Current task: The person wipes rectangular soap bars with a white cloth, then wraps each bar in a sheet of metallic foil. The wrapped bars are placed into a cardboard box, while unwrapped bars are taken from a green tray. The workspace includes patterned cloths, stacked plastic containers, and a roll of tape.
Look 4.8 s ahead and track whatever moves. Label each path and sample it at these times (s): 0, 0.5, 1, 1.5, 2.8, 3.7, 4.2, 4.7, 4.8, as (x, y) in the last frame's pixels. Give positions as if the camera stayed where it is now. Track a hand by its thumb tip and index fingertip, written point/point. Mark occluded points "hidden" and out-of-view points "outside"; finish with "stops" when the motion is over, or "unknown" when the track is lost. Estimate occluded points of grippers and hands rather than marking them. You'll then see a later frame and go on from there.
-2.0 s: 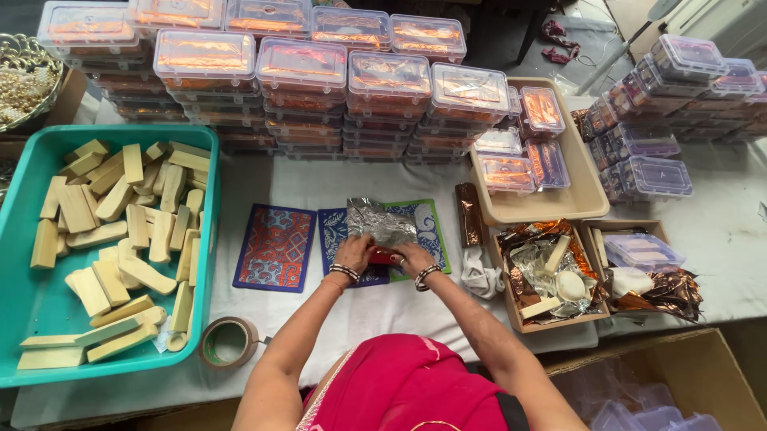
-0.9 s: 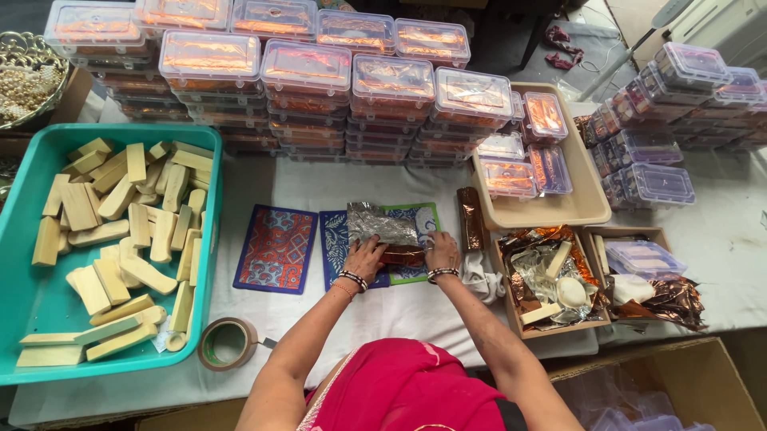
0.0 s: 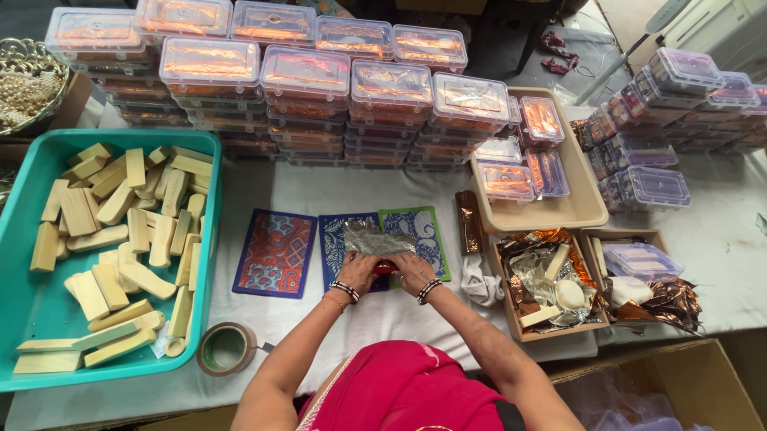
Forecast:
left hand: (375, 276)/(379, 257) (377, 265)/(379, 251) (372, 260)/(381, 250) (373, 267)/(380, 254) (378, 267)/(378, 249) (371, 267)/(381, 252) (373, 253)/(355, 229) (386, 246)/(384, 238) (387, 247)/(382, 238)
right hand: (397, 274)/(389, 256) (397, 265)/(388, 253) (395, 258)/(390, 251) (392, 271)/(388, 248) (397, 250)/(392, 250) (391, 263)/(390, 251) (396, 259)/(398, 247) (401, 247)/(394, 238) (400, 247)/(393, 238)

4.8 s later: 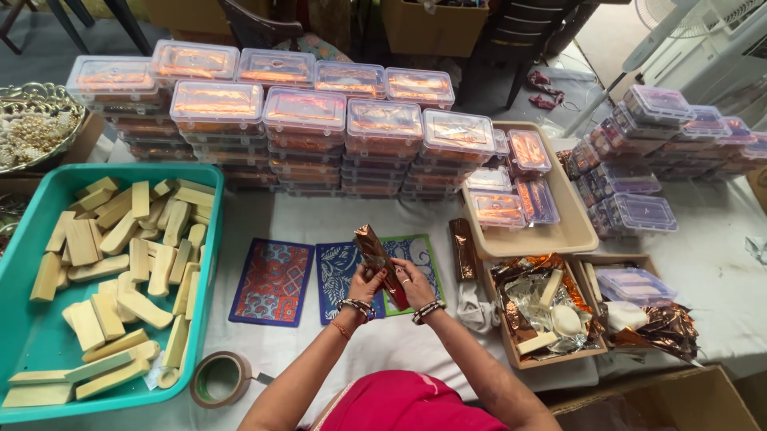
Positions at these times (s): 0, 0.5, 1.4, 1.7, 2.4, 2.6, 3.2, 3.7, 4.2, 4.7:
copper foil-wrapped bar: (381, 265) (375, 256) (361, 279) (399, 210) (366, 295) (367, 300) (385, 284) (447, 254) (452, 245) (453, 254)
left hand: (384, 270)/(379, 261) (386, 264)/(372, 255) (321, 236)/(315, 231) (302, 240)/(299, 236) (351, 275)/(353, 265) (353, 272)/(352, 270) (330, 259)/(326, 254) (339, 286)/(339, 281) stops
right hand: (397, 269)/(390, 260) (384, 288)/(393, 254) (381, 291)/(371, 278) (418, 229)/(396, 216) (378, 295)/(362, 296) (381, 301)/(367, 296) (402, 301)/(395, 290) (445, 268)/(459, 259) (450, 268)/(464, 262) (403, 243)/(414, 218)

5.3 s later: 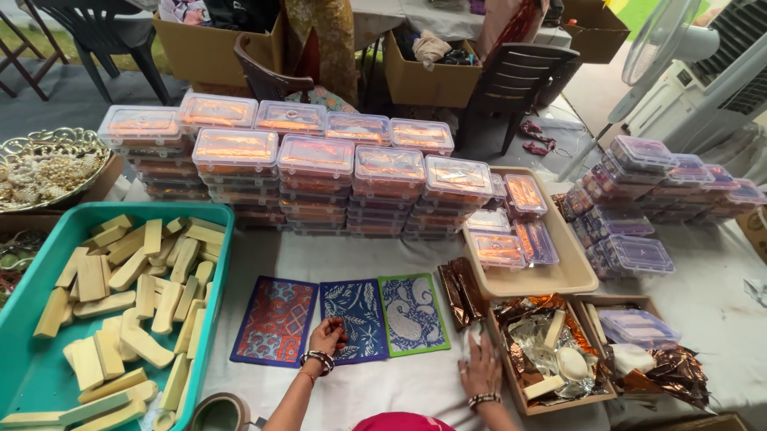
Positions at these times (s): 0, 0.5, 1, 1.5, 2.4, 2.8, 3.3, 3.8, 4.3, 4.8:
white wiping cloth: (472, 340) (474, 343) (478, 344) (468, 363) (460, 385) (453, 390) (437, 392) (429, 390) stops
left hand: (341, 326)/(342, 320) (342, 326)/(344, 321) (342, 325)/(343, 319) (362, 341)/(356, 330) (394, 377)/(385, 348) (386, 382)/(377, 352) (186, 351)/(152, 340) (158, 388)/(132, 374) (140, 379)/(126, 373) (152, 390)/(133, 375)
right hand: (462, 357)/(473, 330) (460, 365)/(469, 344) (461, 364)/(470, 344) (455, 384)/(459, 376) (425, 388)/(419, 367) (426, 384)/(419, 369) stops

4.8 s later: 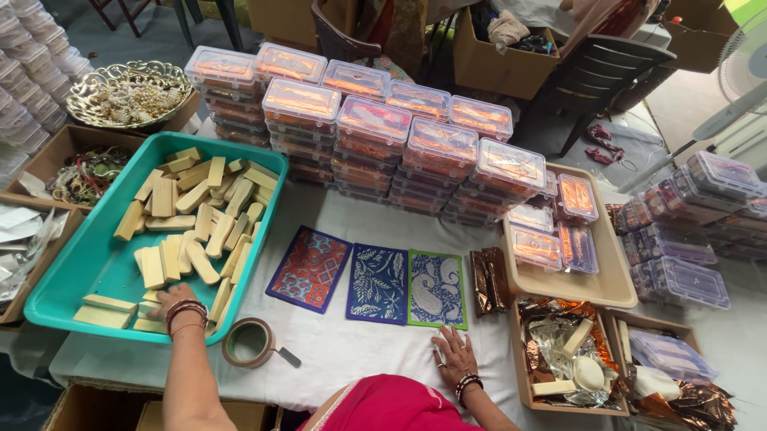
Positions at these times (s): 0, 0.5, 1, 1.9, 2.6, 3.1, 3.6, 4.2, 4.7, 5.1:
white wiping cloth: (440, 352) (440, 349) (439, 351) (438, 352) (434, 321) (429, 323) (439, 342) (404, 314) (441, 303) (409, 309)
narrow pale soap bar: (155, 296) (153, 297) (148, 288) (375, 303) (393, 323) (405, 332) (387, 314) (403, 315) (418, 315) (418, 319)
wide yellowish soap bar: hidden hidden hidden (382, 310) (397, 318) (406, 326) (380, 301) stops
left hand: (196, 302)/(183, 286) (192, 308)/(177, 285) (166, 283)/(161, 281) (369, 330)/(372, 319) (386, 323)/(387, 315) (401, 321)/(403, 324) (382, 315)/(365, 295) (399, 308)/(406, 316) (413, 313)/(416, 313) (406, 301)/(415, 307)
right hand: (435, 351)/(432, 337) (436, 350)/(433, 337) (435, 350)/(432, 337) (435, 349)/(433, 338) (430, 317)/(432, 311) (429, 313)/(427, 313) (436, 347)/(438, 329) (398, 315)/(403, 302) (443, 294)/(438, 304) (411, 310)/(414, 300)

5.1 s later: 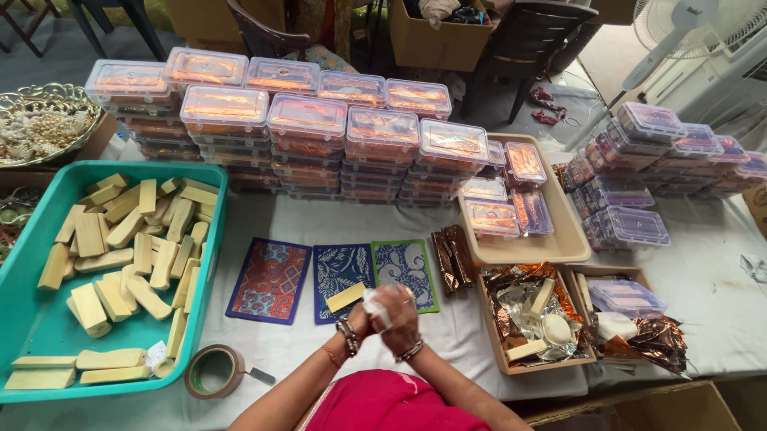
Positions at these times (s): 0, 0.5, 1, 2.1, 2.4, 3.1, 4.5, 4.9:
white wiping cloth: (376, 305) (402, 288) (372, 299) (388, 295) (406, 287) (411, 287) (402, 314) (405, 290)
narrow pale soap bar: (389, 312) (391, 315) hidden (385, 318) (385, 308) (384, 306) (310, 291) (310, 291)
wide yellowish soap bar: (345, 297) (345, 297) (345, 297) (345, 297) (345, 297) (345, 297) (353, 293) (363, 300)
left hand: (376, 295)/(386, 298) (381, 301)/(390, 311) (383, 299)/(391, 301) (386, 298)/(390, 316) (379, 301)/(387, 300) (389, 304)/(383, 302) (357, 306)/(354, 283) (359, 292)/(361, 289)
right hand: (377, 306)/(380, 295) (403, 279)/(401, 286) (378, 302)/(378, 295) (394, 284)/(393, 290) (420, 279)/(411, 282) (437, 271)/(423, 276) (404, 326)/(402, 315) (403, 298)/(406, 287)

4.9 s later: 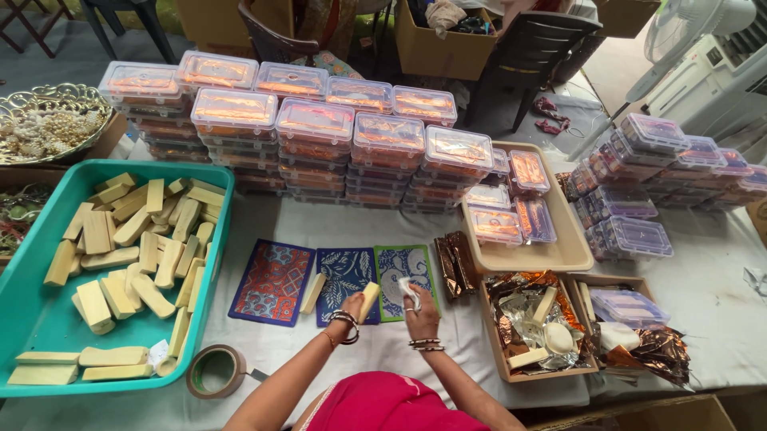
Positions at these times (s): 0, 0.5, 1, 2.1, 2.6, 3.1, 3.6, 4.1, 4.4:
white wiping cloth: (409, 292) (389, 296) (364, 300) (402, 287) (371, 297) (409, 288) (379, 297) (391, 291) (375, 296)
wide yellowish soap bar: (367, 300) (390, 319) hidden (394, 313) (389, 311) stops
left hand: (362, 293)/(364, 290) (390, 306)/(397, 318) (383, 292)/(388, 296) (393, 299)/(395, 314) (387, 296)/(393, 306) (390, 299)/(388, 302) (391, 297)/(393, 319) (376, 290)/(386, 295) (382, 297)/(392, 307)
right hand: (406, 299)/(410, 289) (398, 288)/(396, 293) (380, 299)/(374, 293) (415, 278)/(410, 282) (384, 299)/(379, 295) (428, 274)/(415, 282) (392, 292)/(389, 291) (407, 287)/(399, 286) (388, 295)/(383, 293)

